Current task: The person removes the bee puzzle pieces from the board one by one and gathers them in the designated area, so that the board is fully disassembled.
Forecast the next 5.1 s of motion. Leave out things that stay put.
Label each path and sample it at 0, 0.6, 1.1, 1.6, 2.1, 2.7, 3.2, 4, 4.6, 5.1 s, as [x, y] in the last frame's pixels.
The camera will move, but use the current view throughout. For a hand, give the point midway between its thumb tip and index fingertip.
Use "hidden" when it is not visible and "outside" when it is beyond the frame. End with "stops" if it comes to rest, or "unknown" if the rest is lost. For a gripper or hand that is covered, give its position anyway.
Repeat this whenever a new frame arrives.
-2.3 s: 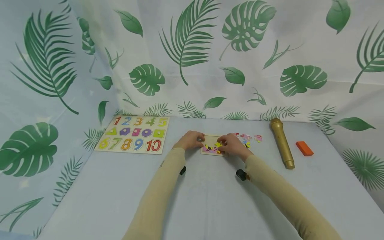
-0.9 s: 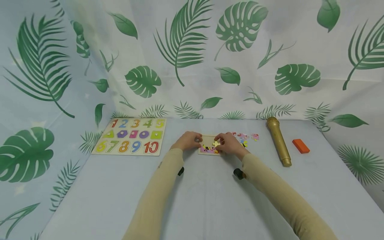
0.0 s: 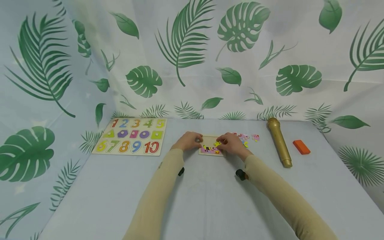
yellow and pink jigsaw piece: [217, 144] [244, 141] [256, 144] stops
right hand: [223, 144] [251, 140] [262, 145] [262, 146] [262, 146] [233, 145] [210, 147] stops

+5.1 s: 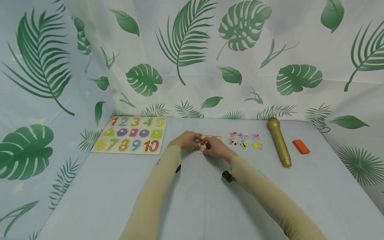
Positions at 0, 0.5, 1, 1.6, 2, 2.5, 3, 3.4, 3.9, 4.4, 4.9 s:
pink corner jigsaw piece with black and yellow marks: [203, 148] [203, 147] [203, 147] [203, 148] [204, 145] [229, 148] [237, 152] [234, 151] [234, 151] hidden hidden
right hand: [209, 148] [209, 147] [209, 148] [208, 148] [212, 145] [234, 147] [241, 152] [238, 151] [237, 149] [224, 145] [215, 148]

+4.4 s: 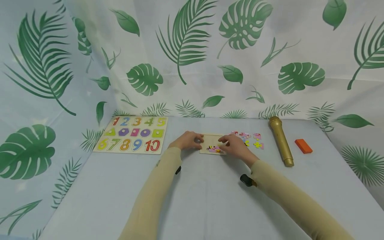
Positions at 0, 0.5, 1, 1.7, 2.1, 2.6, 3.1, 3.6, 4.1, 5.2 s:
pink edge jigsaw piece with bee stripes: [212, 149] [212, 149] [212, 149] [212, 149] [212, 149] [212, 150] [212, 149] [212, 148] [222, 146] [247, 151]
right hand: [225, 145] [216, 148] [217, 149] [217, 149] [217, 149] [217, 149] [217, 150] [218, 150] [229, 146] [252, 152]

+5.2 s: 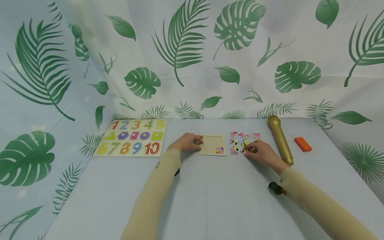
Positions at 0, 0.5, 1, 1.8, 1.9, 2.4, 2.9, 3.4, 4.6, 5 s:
right hand: [251, 152] [251, 152] [250, 151] [223, 149] stops

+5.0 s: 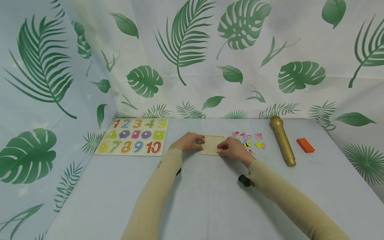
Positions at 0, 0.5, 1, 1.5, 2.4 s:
pink corner jigsaw piece with orange patch: [220, 151] [230, 151] [255, 152] [262, 154] hidden
right hand: [224, 150] [236, 150] [259, 152] [265, 154] unknown

